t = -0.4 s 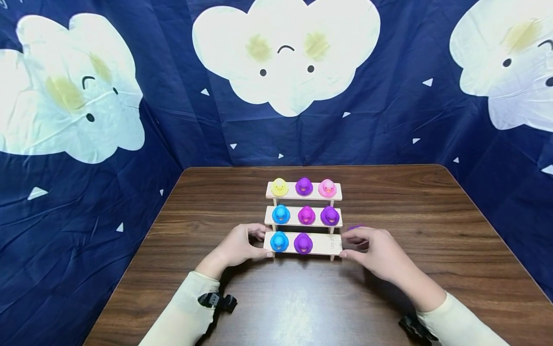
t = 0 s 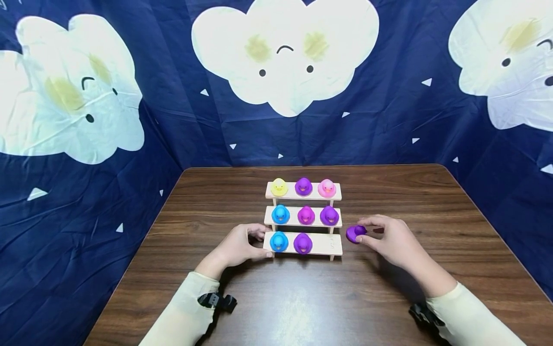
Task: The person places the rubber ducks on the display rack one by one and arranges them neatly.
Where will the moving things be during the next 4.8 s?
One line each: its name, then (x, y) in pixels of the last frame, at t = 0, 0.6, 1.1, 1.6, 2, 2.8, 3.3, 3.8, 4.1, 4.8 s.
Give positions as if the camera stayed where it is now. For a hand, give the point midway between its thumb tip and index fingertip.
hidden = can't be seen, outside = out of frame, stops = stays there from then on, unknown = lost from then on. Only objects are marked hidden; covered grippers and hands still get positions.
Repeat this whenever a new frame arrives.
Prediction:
purple rubber duck: (356, 234) (357, 234) (361, 234) (361, 235) (361, 235) (361, 234) (355, 237) (344, 240) (337, 243) (332, 244)
right hand: (352, 232) (355, 231) (353, 233) (353, 236) (355, 237) (354, 235) (347, 239) (336, 243) (328, 245) (323, 247)

